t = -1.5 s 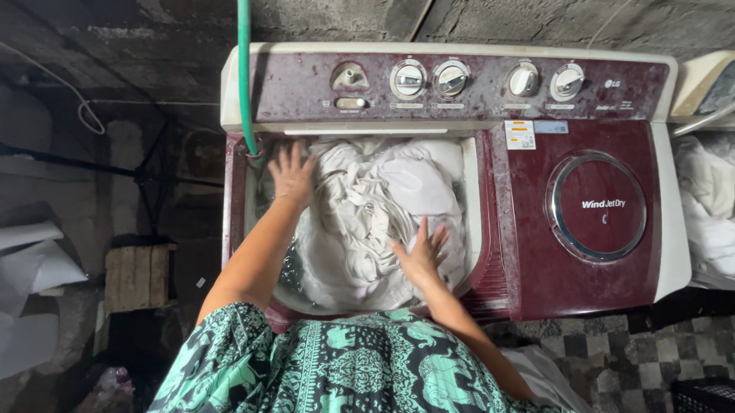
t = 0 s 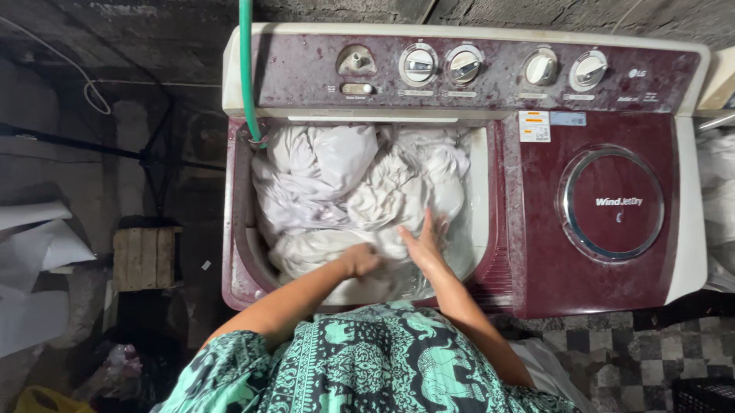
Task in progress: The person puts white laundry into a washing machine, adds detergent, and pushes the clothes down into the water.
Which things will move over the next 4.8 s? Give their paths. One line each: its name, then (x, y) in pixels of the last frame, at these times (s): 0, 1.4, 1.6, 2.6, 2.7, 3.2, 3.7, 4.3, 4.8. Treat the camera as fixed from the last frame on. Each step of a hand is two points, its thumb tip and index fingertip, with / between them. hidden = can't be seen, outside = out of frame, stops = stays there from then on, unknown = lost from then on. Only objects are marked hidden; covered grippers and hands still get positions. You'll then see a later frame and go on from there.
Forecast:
left hand: (380, 257)/(374, 259) (349, 277)/(343, 275) (336, 253)/(332, 248) (361, 210)/(345, 177) (358, 208)/(345, 175) (347, 206)/(340, 179) (360, 222)/(319, 205) (335, 170)/(327, 149) (354, 224)/(321, 219)
right hand: (398, 228)/(431, 206) (370, 245)/(383, 233) (360, 237)/(369, 200) (371, 218)/(373, 197) (368, 236)/(369, 213) (404, 197)/(427, 171) (414, 207)/(420, 196) (388, 218)/(394, 217) (394, 189)/(411, 175)

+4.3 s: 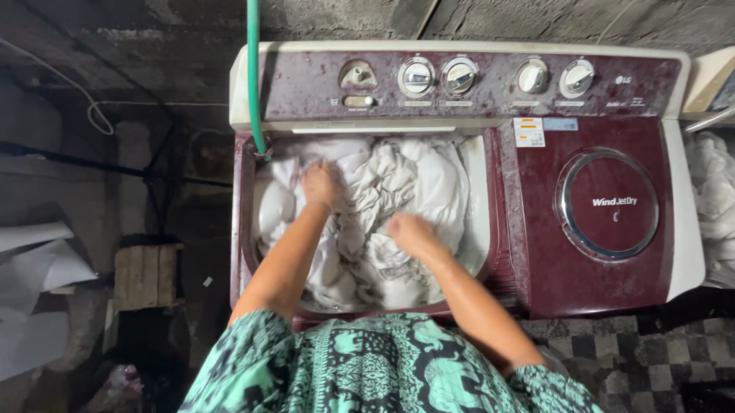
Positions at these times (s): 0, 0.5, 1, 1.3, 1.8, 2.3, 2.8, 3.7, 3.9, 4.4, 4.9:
left hand: (339, 180)/(331, 160) (359, 233)/(326, 229) (339, 186)/(321, 170) (356, 232)/(315, 215) (353, 222)/(322, 207) (354, 222)/(320, 193) (350, 226)/(316, 203) (338, 203)/(305, 174) (319, 202)/(300, 181) (330, 235)/(321, 236) (373, 238)/(356, 243)
right hand: (393, 226)/(398, 225) (397, 198)/(413, 185) (373, 247)/(390, 263) (423, 189)/(414, 159) (383, 271)/(390, 264) (409, 194)/(406, 168) (393, 274)/(392, 274) (388, 217)/(422, 199) (398, 221)/(422, 202) (406, 222)/(425, 202) (401, 216)/(440, 202)

